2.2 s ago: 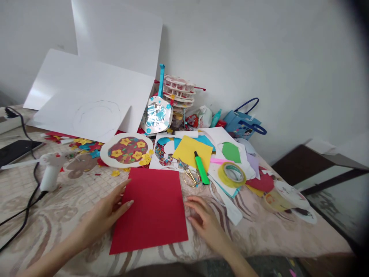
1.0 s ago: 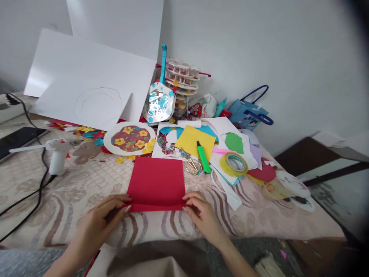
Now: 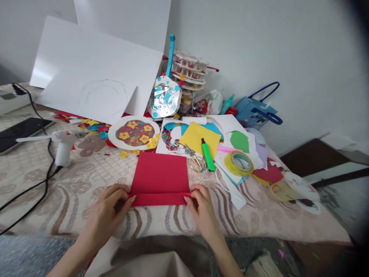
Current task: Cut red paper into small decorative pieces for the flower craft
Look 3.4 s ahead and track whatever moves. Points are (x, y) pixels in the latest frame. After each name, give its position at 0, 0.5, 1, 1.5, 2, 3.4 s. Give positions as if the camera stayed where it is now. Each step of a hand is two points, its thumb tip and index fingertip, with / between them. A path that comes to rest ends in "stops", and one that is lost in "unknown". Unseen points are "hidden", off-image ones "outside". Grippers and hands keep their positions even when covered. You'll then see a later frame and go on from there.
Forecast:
left hand: (134, 200)/(129, 203) (134, 201)/(127, 207) (133, 201)/(127, 207) (131, 201)/(131, 194) (129, 201)/(134, 186) (165, 229)/(179, 210)
right hand: (189, 198)/(190, 201) (190, 198)/(190, 204) (190, 198)/(190, 203) (192, 199)/(189, 192) (192, 203)/(175, 190) (195, 222)/(183, 205)

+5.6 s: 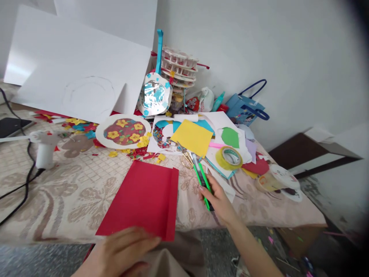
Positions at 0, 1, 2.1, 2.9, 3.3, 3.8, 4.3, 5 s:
green utility knife: (204, 185) (205, 177) (209, 183) stops
right hand: (201, 187)/(200, 174) (208, 186)/(206, 170) (184, 232)/(172, 220) stops

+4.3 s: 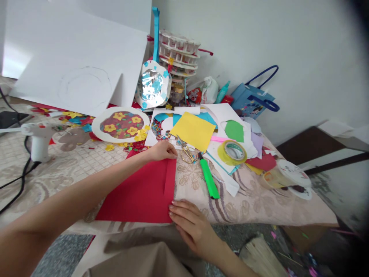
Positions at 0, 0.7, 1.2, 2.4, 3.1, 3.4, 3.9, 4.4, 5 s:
left hand: (177, 158)/(177, 157) (174, 159)/(175, 158) (175, 158)/(175, 158) (174, 157)/(176, 157) (160, 205)/(177, 187) (162, 196)/(179, 181) (173, 173)/(183, 160) (167, 190)/(178, 177) (169, 173)/(178, 161)
right hand: (180, 227)/(168, 217) (179, 226)/(167, 216) (172, 218)/(163, 201) (170, 215)/(163, 196) stops

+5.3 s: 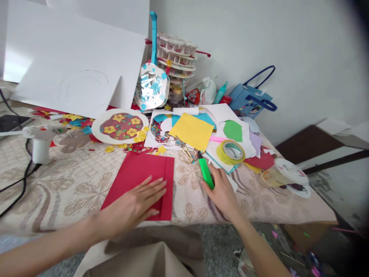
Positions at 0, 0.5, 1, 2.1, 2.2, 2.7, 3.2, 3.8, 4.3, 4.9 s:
red paper sheet: (142, 183) (142, 184) (138, 182) (139, 182) (138, 181) (138, 181) (138, 181) (135, 184) stops
green utility knife: (206, 174) (211, 178) (200, 196) (201, 200) (198, 211) (200, 222) (204, 211) (207, 189) (208, 180) (208, 180)
left hand: (156, 209)/(171, 192) (149, 221)/(164, 201) (146, 216)/(163, 201) (149, 223)/(160, 198) (150, 223)/(160, 197) (150, 220)/(165, 202) (150, 220)/(164, 200) (141, 218)/(156, 200) (140, 219)/(154, 200) (142, 227)/(160, 214)
right hand: (205, 181)/(208, 164) (215, 187)/(215, 172) (208, 205)/(205, 190) (211, 211)/(205, 197) (210, 221)/(202, 206) (213, 234)/(204, 219) (215, 223)/(208, 208) (213, 195)/(208, 182) (190, 204)/(180, 192) (170, 221)/(158, 210)

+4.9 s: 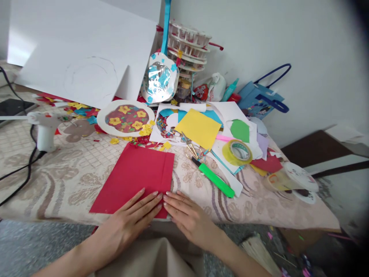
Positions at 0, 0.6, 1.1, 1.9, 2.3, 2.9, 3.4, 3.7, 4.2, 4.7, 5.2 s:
green utility knife: (215, 178) (215, 178) (215, 178) (215, 178) (215, 178) (215, 178) (215, 178) (211, 175) (215, 177) (202, 213) (188, 251)
left hand: (146, 221)/(165, 210) (146, 222)/(163, 209) (144, 234)/(169, 222) (153, 226)/(169, 215) (148, 226)/(172, 215) (136, 253)/(158, 242) (144, 218)/(159, 203) (147, 199)/(162, 186) (151, 198)/(164, 184) (154, 190)/(164, 178) (157, 180)/(164, 169)
right hand: (175, 218)/(163, 206) (169, 171)/(168, 157) (169, 170)/(168, 156) (167, 224)/(163, 196) (168, 186)/(166, 167) (170, 166)/(167, 153) (187, 167)/(182, 153) (212, 179)/(210, 168) (218, 186)/(216, 173) (210, 222)/(200, 202) (204, 266)/(185, 237)

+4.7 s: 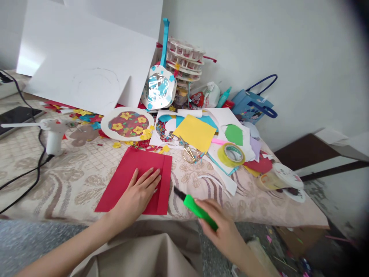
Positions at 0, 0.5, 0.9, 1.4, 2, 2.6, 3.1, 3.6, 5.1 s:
green utility knife: (198, 210) (187, 246) (187, 242) (189, 238) (187, 236) (185, 235) (185, 235) (186, 234) (186, 213)
left hand: (154, 191)/(164, 179) (157, 181)/(164, 171) (157, 179)/(163, 169) (160, 199)/(175, 188) (157, 214)/(173, 203) (158, 216)/(176, 205) (159, 216)/(173, 201) (160, 215)/(174, 201) (159, 213)/(171, 198)
right hand: (206, 218)/(197, 200) (202, 260)/(183, 233) (201, 258)/(184, 229) (200, 252)/(187, 225) (196, 253)/(184, 226) (194, 252)/(183, 225) (195, 253)/(183, 226) (195, 251)/(185, 225) (194, 226)/(183, 203)

